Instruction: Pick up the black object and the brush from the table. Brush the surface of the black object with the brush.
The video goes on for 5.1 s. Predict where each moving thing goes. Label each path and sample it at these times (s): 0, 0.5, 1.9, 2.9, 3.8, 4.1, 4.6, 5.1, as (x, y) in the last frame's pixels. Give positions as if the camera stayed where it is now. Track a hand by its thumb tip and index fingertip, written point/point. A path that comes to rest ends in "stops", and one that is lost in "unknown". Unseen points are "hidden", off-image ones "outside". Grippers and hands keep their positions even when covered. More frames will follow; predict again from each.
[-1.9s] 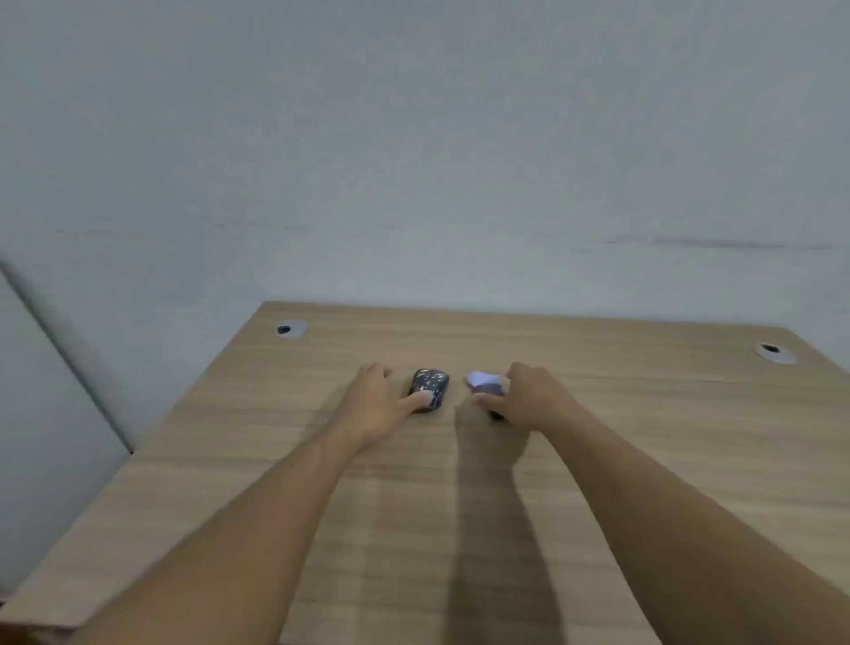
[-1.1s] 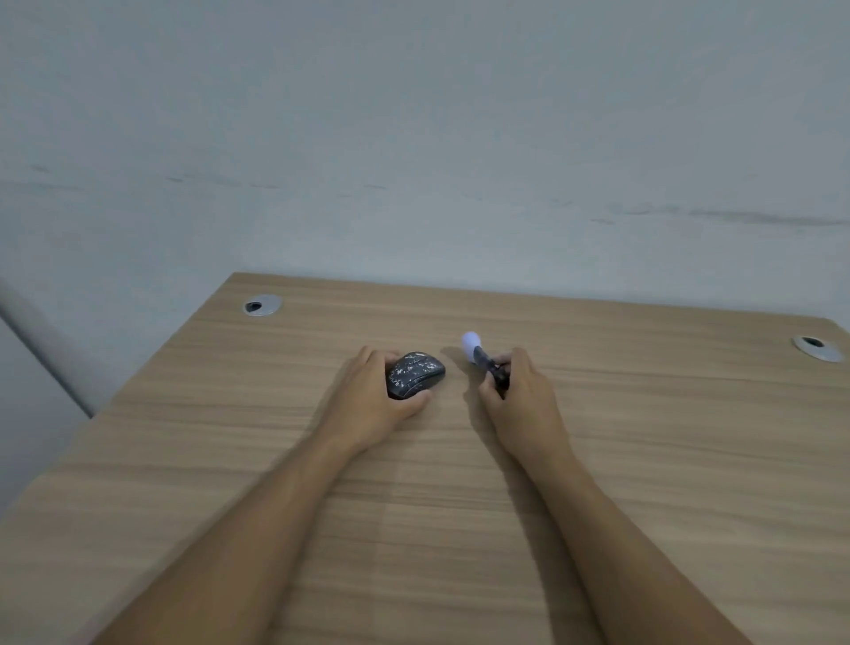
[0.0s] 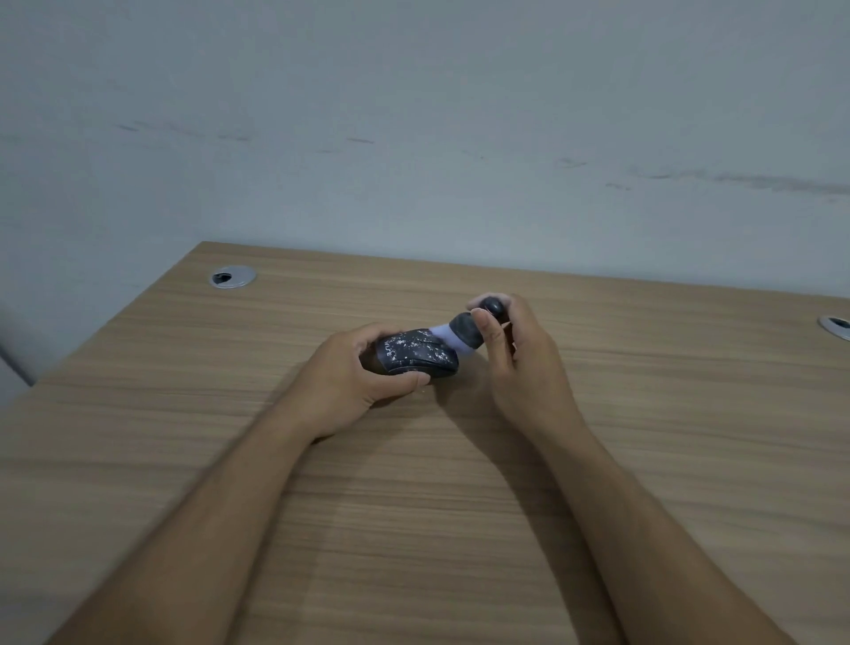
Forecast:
black brush with lavender bristles: (469, 328) (483, 330) (472, 320) (473, 334) (479, 336) (473, 323) (462, 323) (450, 321)
left hand: (425, 382)/(413, 341) (425, 375)/(414, 336) (430, 365)/(418, 330) (438, 369)/(417, 328) (429, 354)/(417, 327) (433, 358)/(419, 329) (433, 365)/(419, 328) (433, 354)/(414, 336)
right hand: (484, 315)/(475, 311) (498, 316)/(491, 314) (497, 309)/(490, 313) (487, 316)/(484, 319) (490, 323)/(489, 328) (497, 308)/(493, 314) (489, 308)/(481, 311) (476, 323)/(470, 308)

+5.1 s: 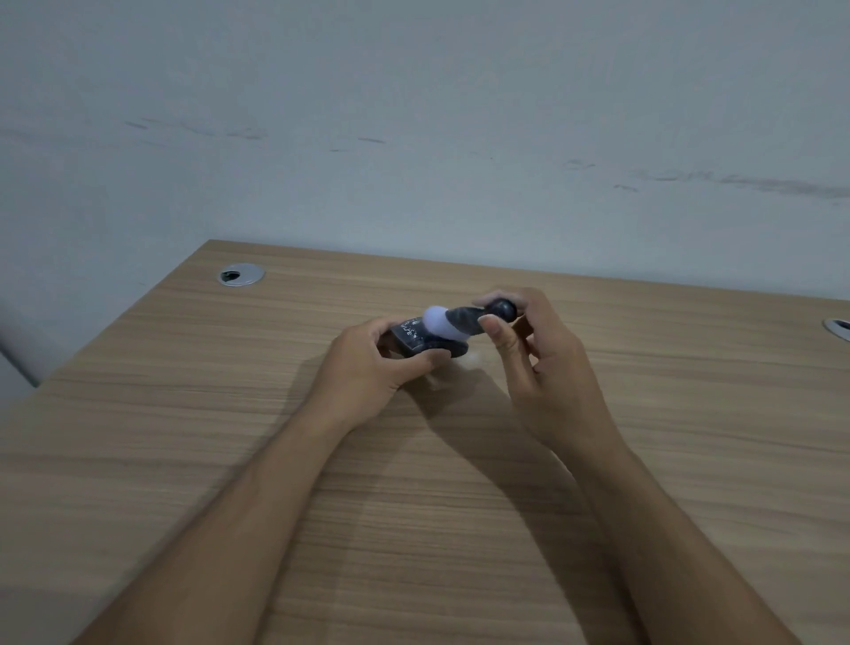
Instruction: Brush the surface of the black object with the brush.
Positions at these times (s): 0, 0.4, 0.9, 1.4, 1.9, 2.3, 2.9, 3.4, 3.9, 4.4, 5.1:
black computer mouse: (424, 339) (424, 340) (419, 334) (422, 332) (426, 335) (422, 336) (430, 340) (434, 343) (440, 348) (441, 345) (433, 332)
black brush with lavender bristles: (466, 319) (474, 325) (462, 334) (471, 335) (479, 334) (473, 335) (477, 316) (475, 317) (480, 322) (490, 321) (496, 320)
left hand: (445, 353)/(426, 335) (449, 356)/(428, 335) (448, 356)/(428, 331) (444, 355)/(428, 326) (448, 359)/(428, 323) (441, 358)/(426, 313) (435, 364)/(430, 313) (419, 368)/(431, 317) (427, 364)/(444, 306) (439, 356)/(450, 301) (442, 357)/(431, 311)
right hand: (491, 321)/(484, 306) (497, 330)/(488, 315) (489, 337)/(476, 321) (494, 340)/(482, 326) (495, 331)/(489, 322) (490, 329)/(485, 322) (506, 310)/(496, 306) (502, 308)/(494, 309) (509, 303)/(501, 310) (513, 306)/(508, 313) (522, 308)/(512, 312)

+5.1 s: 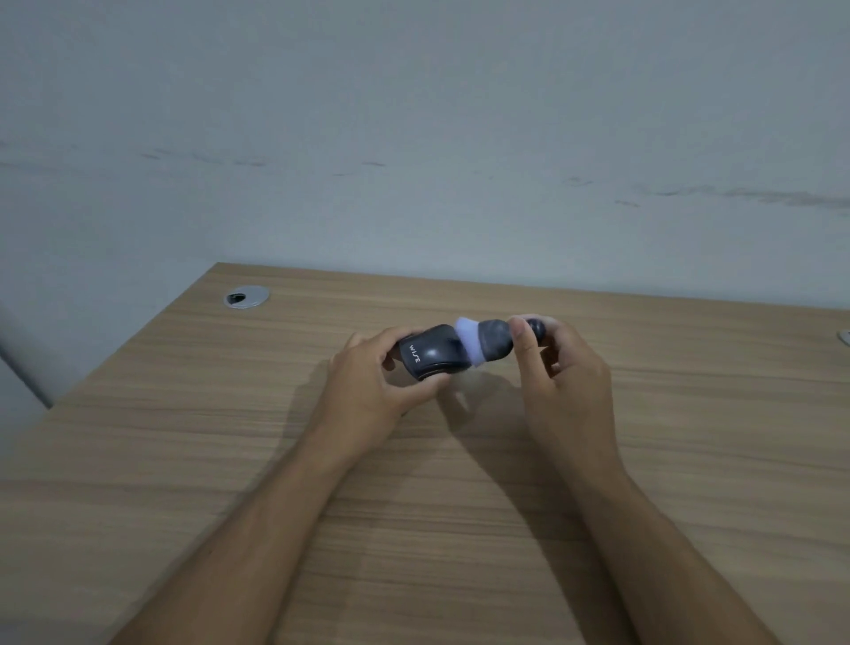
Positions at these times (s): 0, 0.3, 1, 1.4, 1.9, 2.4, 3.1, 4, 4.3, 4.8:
black computer mouse: (433, 351) (430, 346) (426, 366) (436, 358) (439, 358) (428, 366) (416, 344) (443, 366) (438, 367) (436, 371)
black brush with lavender bristles: (495, 339) (503, 348) (463, 347) (489, 345) (489, 339) (464, 343) (472, 341) (472, 336) (472, 344) (468, 351)
left hand: (442, 377)/(431, 331) (439, 369)/(425, 335) (446, 385)/(430, 345) (448, 388)/(439, 340) (447, 388)/(443, 329) (450, 384)/(432, 340) (436, 362)/(419, 337) (445, 395)/(441, 331) (430, 391)/(434, 330) (431, 392)/(440, 327)
right hand: (522, 326)/(512, 331) (522, 332)/(516, 341) (489, 335)/(483, 336) (510, 333)/(505, 337) (512, 326)/(507, 330) (495, 330)/(486, 333) (493, 343)/(488, 333) (494, 335)/(490, 325) (495, 331)/(488, 331) (491, 332)/(481, 334)

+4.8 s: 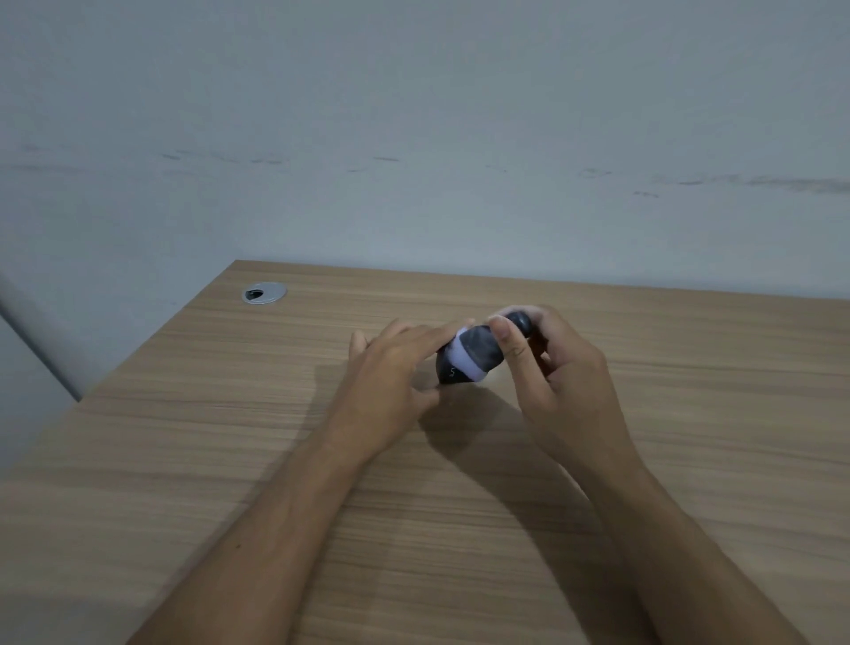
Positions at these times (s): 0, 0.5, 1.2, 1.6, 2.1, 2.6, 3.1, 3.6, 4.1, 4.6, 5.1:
black computer mouse: (452, 366) (448, 363) (461, 357) (463, 353) (453, 355) (448, 348) (453, 350) (452, 353) (439, 342) (447, 350) (438, 336)
black brush with lavender bristles: (483, 346) (485, 349) (506, 337) (520, 332) (498, 337) (505, 345) (509, 331) (506, 340) (469, 349) (482, 330) (487, 350)
left hand: (446, 387)/(455, 322) (441, 381)/(456, 314) (456, 377)/(464, 315) (461, 380)/(465, 319) (463, 383)/(457, 333) (452, 377)/(447, 333) (449, 384)/(447, 328) (459, 385)/(451, 327) (450, 388)/(448, 328) (439, 381)/(449, 325) (445, 366)/(441, 315)
right hand: (507, 326)/(497, 329) (503, 330)/(501, 332) (529, 319)/(520, 324) (541, 320)/(533, 328) (526, 317)/(517, 334) (531, 319)/(521, 336) (536, 318)/(526, 328) (530, 320)/(525, 331) (497, 331)/(496, 332) (505, 324)/(506, 322) (502, 330)/(506, 337)

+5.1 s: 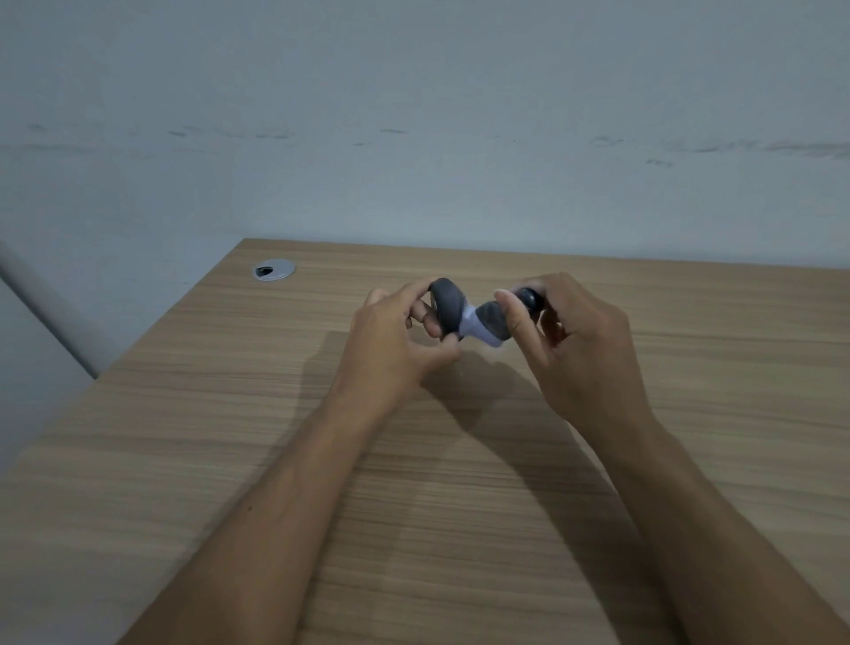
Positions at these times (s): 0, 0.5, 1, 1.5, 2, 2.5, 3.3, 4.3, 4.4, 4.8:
black computer mouse: (448, 306) (448, 298) (447, 307) (454, 316) (466, 324) (474, 326) (474, 315) (468, 324) (466, 328) (464, 341)
black brush with lavender bristles: (497, 318) (500, 316) (497, 306) (491, 297) (498, 290) (515, 292) (534, 300) (505, 308) (491, 310) (485, 321)
left hand: (455, 336)/(451, 285) (461, 318)/(449, 285) (462, 329)/(449, 293) (456, 341)/(448, 290) (450, 356)/(458, 321) (455, 355)/(467, 298) (469, 348)/(468, 289) (464, 357)/(469, 313) (464, 359)/(470, 315) (467, 361)/(471, 324)
right hand: (512, 297)/(516, 304) (521, 290)/(514, 304) (524, 287)/(519, 295) (511, 295)/(512, 288) (518, 288)/(520, 283) (540, 276)/(536, 285) (555, 280)/(551, 291) (520, 285)/(526, 293) (506, 294)/(510, 298) (497, 298)/(506, 306)

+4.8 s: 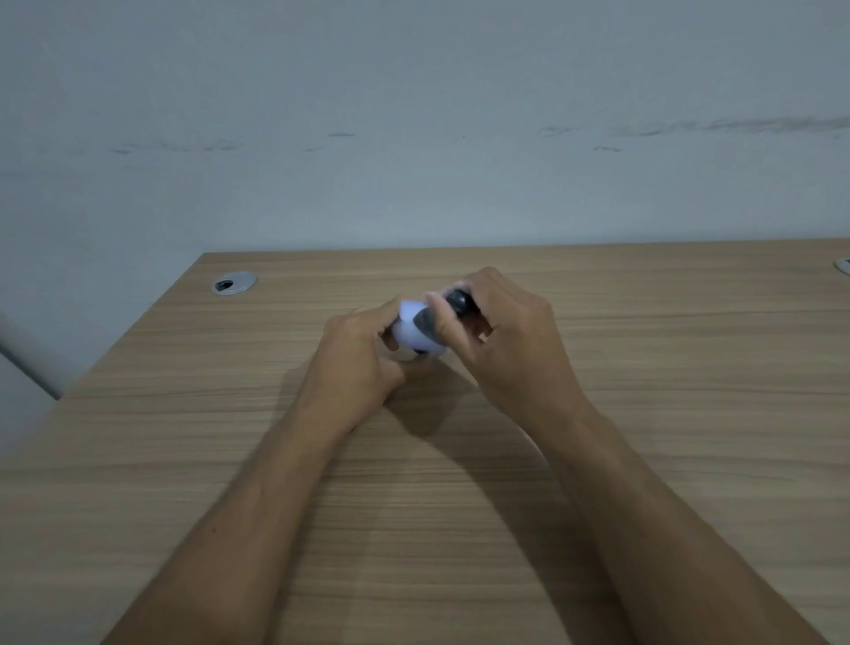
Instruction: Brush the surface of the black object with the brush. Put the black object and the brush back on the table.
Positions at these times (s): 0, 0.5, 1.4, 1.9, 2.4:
black computer mouse: (420, 340) (416, 308) (406, 315) (401, 327) (407, 328)
black brush with lavender bristles: (433, 319) (469, 297) (466, 303) (475, 313) (461, 332)
left hand: (425, 360)/(425, 323) (421, 341)/(409, 288) (421, 348)/(392, 308) (421, 348)/(380, 332) (439, 326)/(391, 335)
right hand: (443, 295)/(455, 302) (483, 280)/(488, 284) (487, 280)/(484, 292) (485, 327)/(489, 288) (474, 310)/(489, 322)

